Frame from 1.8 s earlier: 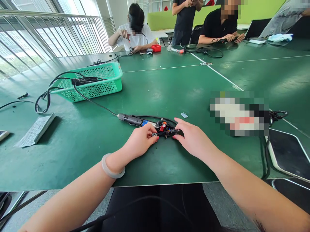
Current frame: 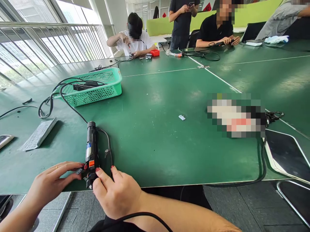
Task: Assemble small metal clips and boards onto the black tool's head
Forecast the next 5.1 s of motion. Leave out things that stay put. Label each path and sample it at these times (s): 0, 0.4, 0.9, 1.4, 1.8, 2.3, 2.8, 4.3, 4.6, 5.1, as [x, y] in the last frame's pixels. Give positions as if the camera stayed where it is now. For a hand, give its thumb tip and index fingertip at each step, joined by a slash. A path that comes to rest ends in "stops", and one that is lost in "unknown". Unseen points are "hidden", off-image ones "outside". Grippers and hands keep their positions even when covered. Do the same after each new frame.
black corded electric screwdriver: [91, 155] [91, 155] [91, 155] [91, 155] [99, 150] [137, 136] [148, 130] [147, 124] stops
small blue-gray switch board: [79, 171] [80, 172] [79, 171] [105, 165] [125, 161] [149, 155] hidden [157, 133] stops
right hand: [95, 189]/[99, 182] [94, 191]/[98, 182] [95, 189]/[99, 182] [96, 189]/[99, 182] [111, 179]/[111, 173] [164, 146]/[157, 140] [180, 135]/[175, 133] [178, 126]/[166, 117] [168, 133]/[164, 135] [165, 128]/[165, 132]

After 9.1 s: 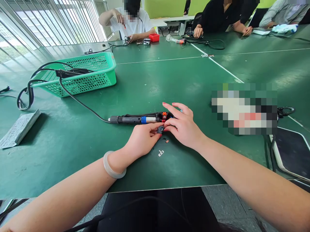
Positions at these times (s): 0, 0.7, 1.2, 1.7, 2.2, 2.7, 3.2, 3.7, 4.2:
small silver metal clip: [160, 151] [160, 151] [160, 151] [160, 151] [161, 153] [162, 155] [166, 132] [165, 131] [165, 130]
left hand: [161, 134]/[165, 124] [163, 133]/[162, 122] [164, 133]/[162, 124] [161, 133]/[163, 126] [161, 136]/[164, 128] [161, 137]/[164, 128] [163, 138]/[165, 129] [165, 139]/[166, 131] [164, 134]/[165, 128]
right hand: [165, 125]/[165, 129] [165, 125]/[162, 128] [165, 126]/[163, 129] [171, 140]/[170, 142] [162, 150]/[159, 153] [163, 152]/[165, 154] [169, 129]/[168, 133] [167, 130]/[166, 134] [168, 128]/[164, 129]

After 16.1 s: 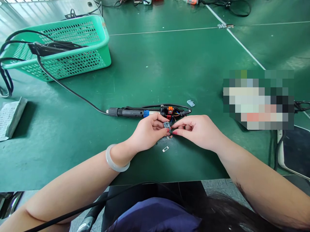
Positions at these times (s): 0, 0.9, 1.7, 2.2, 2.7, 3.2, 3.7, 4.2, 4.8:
small silver metal clip: [167, 137] [167, 137] [172, 128] hidden hidden hidden hidden hidden hidden
left hand: [170, 131]/[167, 123] [169, 131]/[168, 121] [171, 129]/[167, 121] [173, 133]/[168, 125] [172, 133]/[168, 124] [174, 135]/[170, 126] [171, 131]/[169, 124] [170, 131]/[168, 124] [174, 135]/[171, 127]
right hand: [172, 130]/[171, 129] [171, 139]/[171, 142] [176, 128]/[171, 129] [173, 127]/[168, 128] [173, 127]/[169, 128] [178, 125]/[171, 129] [175, 136]/[173, 137] [175, 130]/[175, 134] [176, 130]/[174, 132]

